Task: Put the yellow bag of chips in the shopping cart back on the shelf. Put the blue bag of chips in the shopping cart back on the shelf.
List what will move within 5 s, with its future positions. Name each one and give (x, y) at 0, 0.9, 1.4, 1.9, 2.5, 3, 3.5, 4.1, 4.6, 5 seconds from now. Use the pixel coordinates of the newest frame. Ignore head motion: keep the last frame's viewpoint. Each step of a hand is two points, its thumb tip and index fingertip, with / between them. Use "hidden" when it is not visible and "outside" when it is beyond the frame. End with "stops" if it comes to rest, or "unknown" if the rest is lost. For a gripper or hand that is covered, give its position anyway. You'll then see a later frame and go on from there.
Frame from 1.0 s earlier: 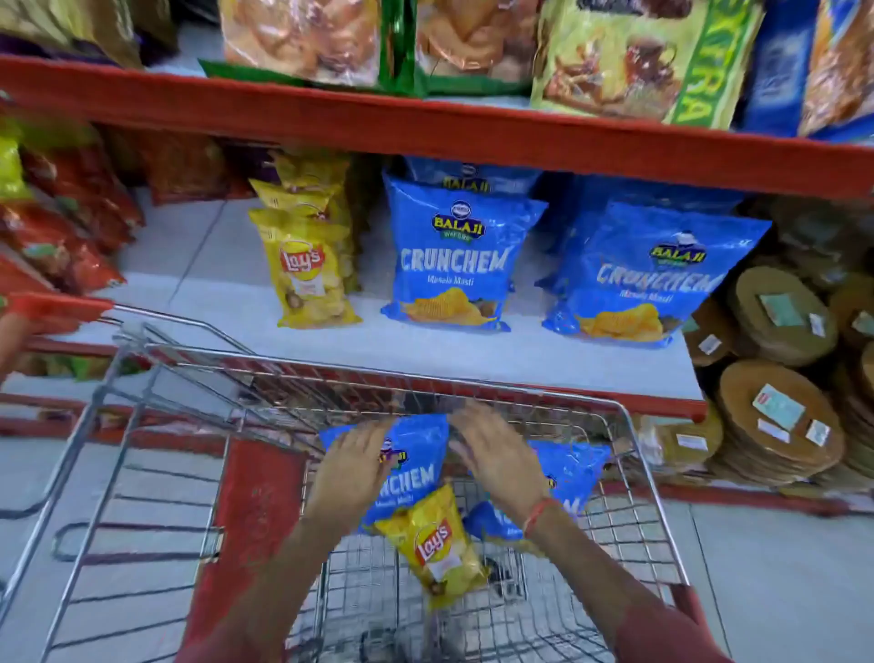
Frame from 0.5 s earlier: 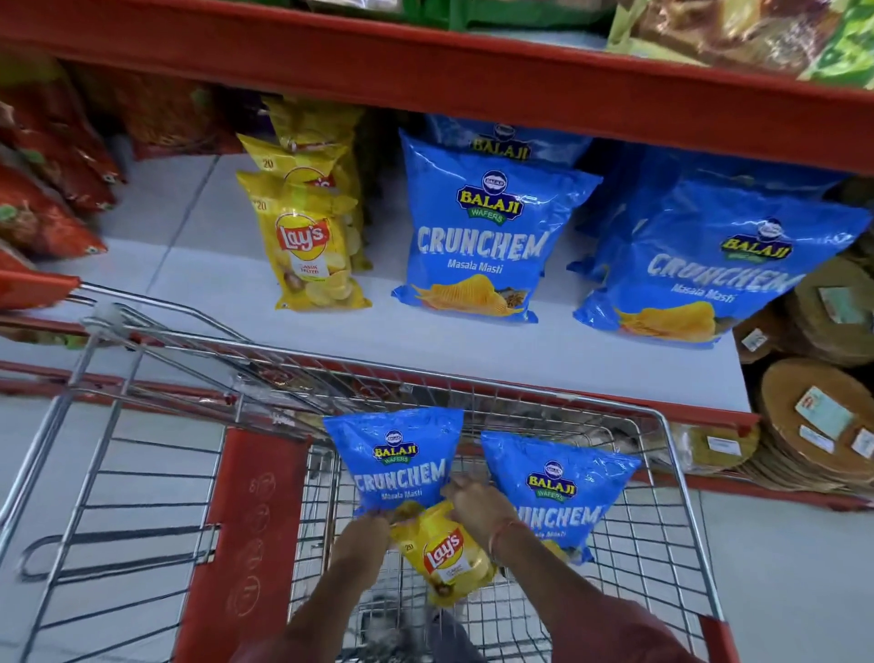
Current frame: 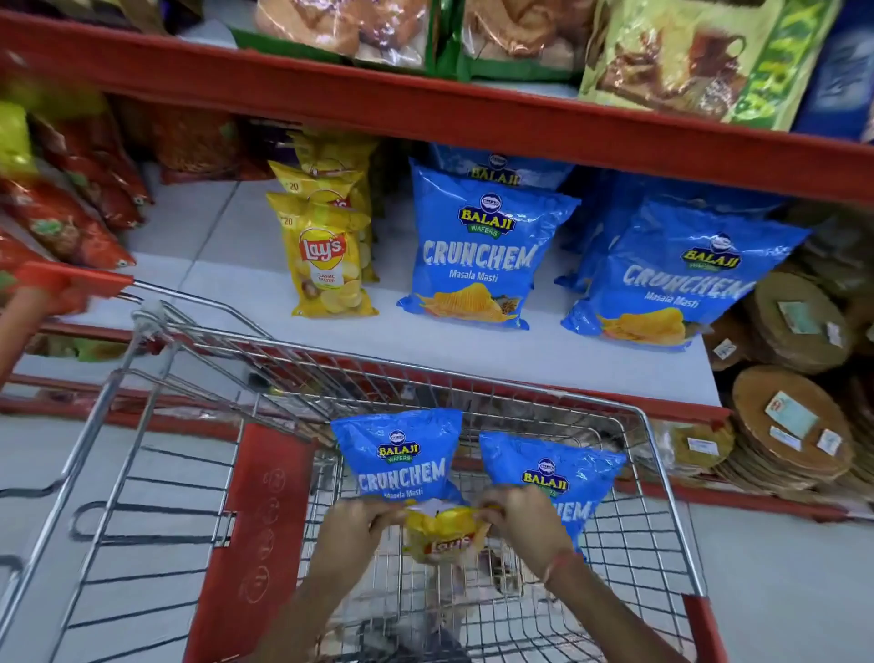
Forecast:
yellow Lay's chips bag: (445, 535) (346, 293) (348, 300) (338, 293) stops
blue Balaji Crunchem chips bag: (399, 462) (399, 462) (399, 462) (399, 462) (404, 473) (407, 483) (476, 392) (529, 323) (530, 313) (530, 313)
left hand: (402, 513)/(407, 503) (277, 236)/(285, 226) (295, 239)/(289, 230) (340, 393)/(336, 376) (341, 437)/(348, 410) (339, 461)/(347, 444) (375, 325)/(385, 316) (467, 250)/(469, 242) (533, 339)/(525, 317) (515, 455)/(517, 413)
right hand: (473, 509)/(470, 503) (388, 245)/(387, 242) (376, 250)/(380, 229) (433, 388)/(434, 378) (458, 425)/(462, 408) (479, 453)/(470, 446) (614, 354)/(613, 339) (638, 273)/(639, 266) (626, 354)/(637, 329) (603, 463)/(600, 436)

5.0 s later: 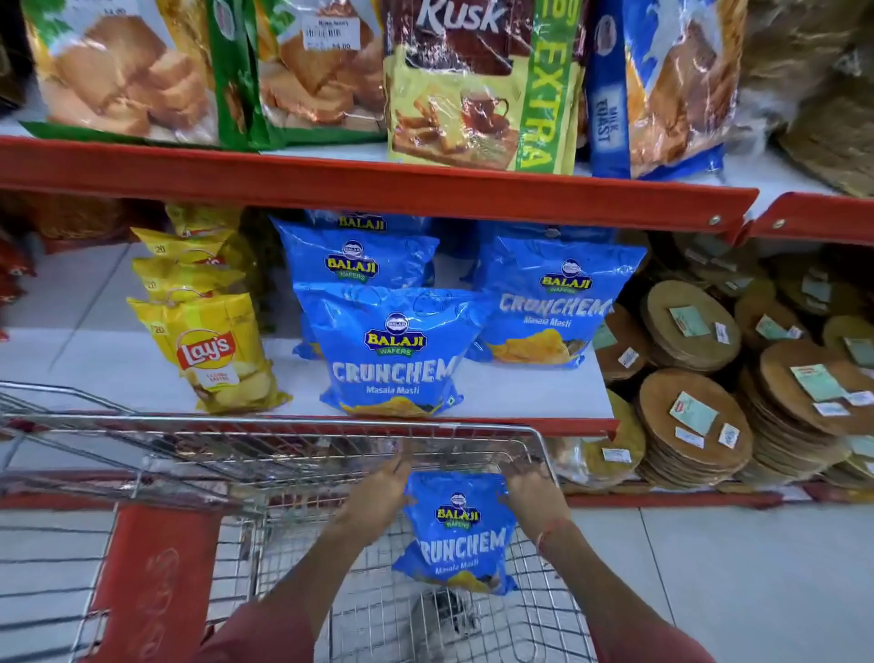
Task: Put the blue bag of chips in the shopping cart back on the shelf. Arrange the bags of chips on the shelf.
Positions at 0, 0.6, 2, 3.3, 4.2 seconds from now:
blue Balaji Crunchem chips bag: (459, 533) (453, 556) (581, 368) stops
left hand: (413, 492)/(416, 448) (388, 515)/(403, 505) (529, 333)/(533, 307) (33, 349)/(59, 316) (296, 304)/(305, 276)
right hand: (504, 488)/(501, 460) (520, 530)/(516, 523) (664, 318)/(658, 299) (220, 305)/(216, 293) (453, 293)/(474, 307)

